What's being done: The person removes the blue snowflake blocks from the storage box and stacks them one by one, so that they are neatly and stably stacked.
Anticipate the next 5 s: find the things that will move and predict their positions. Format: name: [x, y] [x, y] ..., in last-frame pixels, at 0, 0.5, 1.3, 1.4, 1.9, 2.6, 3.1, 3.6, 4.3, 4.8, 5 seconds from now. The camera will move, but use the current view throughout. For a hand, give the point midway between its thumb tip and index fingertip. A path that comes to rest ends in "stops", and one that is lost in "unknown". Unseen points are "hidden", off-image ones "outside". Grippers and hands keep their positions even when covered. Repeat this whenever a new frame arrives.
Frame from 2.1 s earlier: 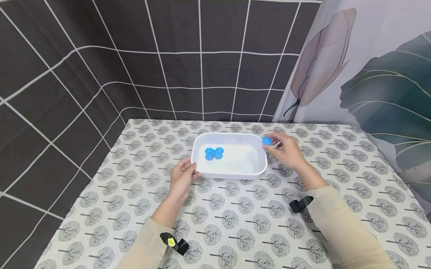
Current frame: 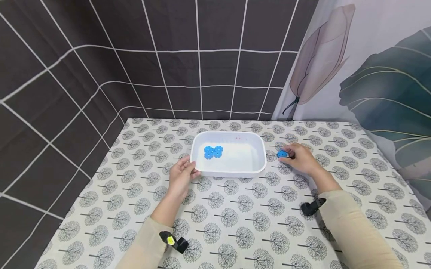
right hand: [285, 154] [277, 140] [258, 136] [256, 136] [248, 137] [234, 142] [227, 147] [222, 156] [223, 155] stops

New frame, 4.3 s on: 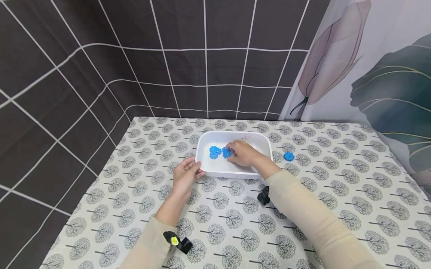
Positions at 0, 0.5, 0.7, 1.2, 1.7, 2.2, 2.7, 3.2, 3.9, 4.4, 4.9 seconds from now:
blue snowflake block: [227, 153] [229, 154] [230, 155] [229, 153] [235, 150] [239, 147] [247, 143] [256, 140] [270, 140] [279, 142] [286, 147]
right hand: [229, 155] [231, 156] [231, 157] [232, 154] [236, 152] [242, 148] [250, 146] [259, 142] [273, 142] [281, 144] [289, 149]

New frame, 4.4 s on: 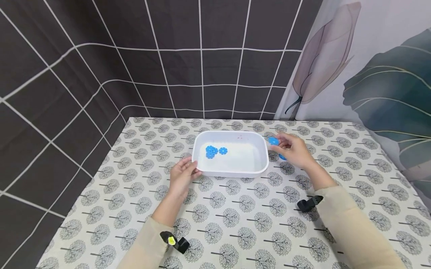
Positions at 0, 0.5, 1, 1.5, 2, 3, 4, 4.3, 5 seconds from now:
blue snowflake block: [274, 140] [282, 146] [285, 152] stops
right hand: [276, 143] [284, 148] [288, 154] [288, 155] [284, 147] [259, 138] [235, 143] [229, 148] [227, 158]

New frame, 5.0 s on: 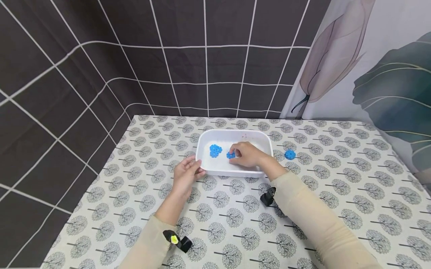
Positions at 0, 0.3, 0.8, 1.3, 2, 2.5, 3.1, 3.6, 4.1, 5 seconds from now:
blue snowflake block: [230, 155] [231, 155] [233, 156] [233, 153] [239, 146] [245, 141] [256, 140] [263, 140] [272, 138] [286, 143]
right hand: [232, 158] [233, 157] [234, 159] [234, 155] [240, 148] [246, 142] [256, 140] [265, 140] [272, 139] [288, 145]

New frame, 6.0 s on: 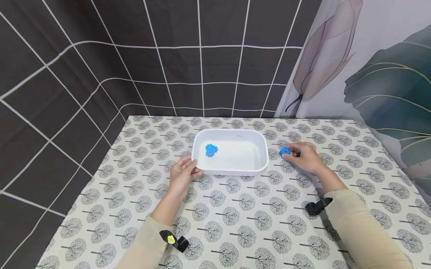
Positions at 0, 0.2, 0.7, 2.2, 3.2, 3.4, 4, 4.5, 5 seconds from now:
blue snowflake block: [210, 153] [210, 153] [210, 153] [210, 153] [210, 153] [210, 153] [210, 153] [210, 153] [219, 153]
right hand: [288, 152] [287, 152] [287, 153] [267, 136] [231, 145] [228, 145] [218, 152] [214, 158] [222, 157]

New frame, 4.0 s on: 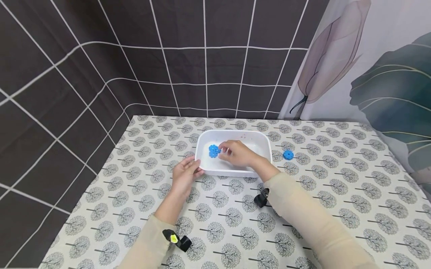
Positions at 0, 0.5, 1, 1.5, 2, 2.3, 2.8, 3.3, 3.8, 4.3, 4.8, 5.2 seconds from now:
blue snowflake block: [213, 154] [213, 154] [222, 154] [226, 155] [228, 157] [230, 155] [230, 153] [235, 147] [242, 145] [247, 144] [255, 142] [262, 141]
right hand: [221, 153] [217, 158] [225, 158] [229, 157] [231, 160] [230, 157] [230, 155] [235, 149] [243, 147] [248, 146] [256, 144] [263, 142]

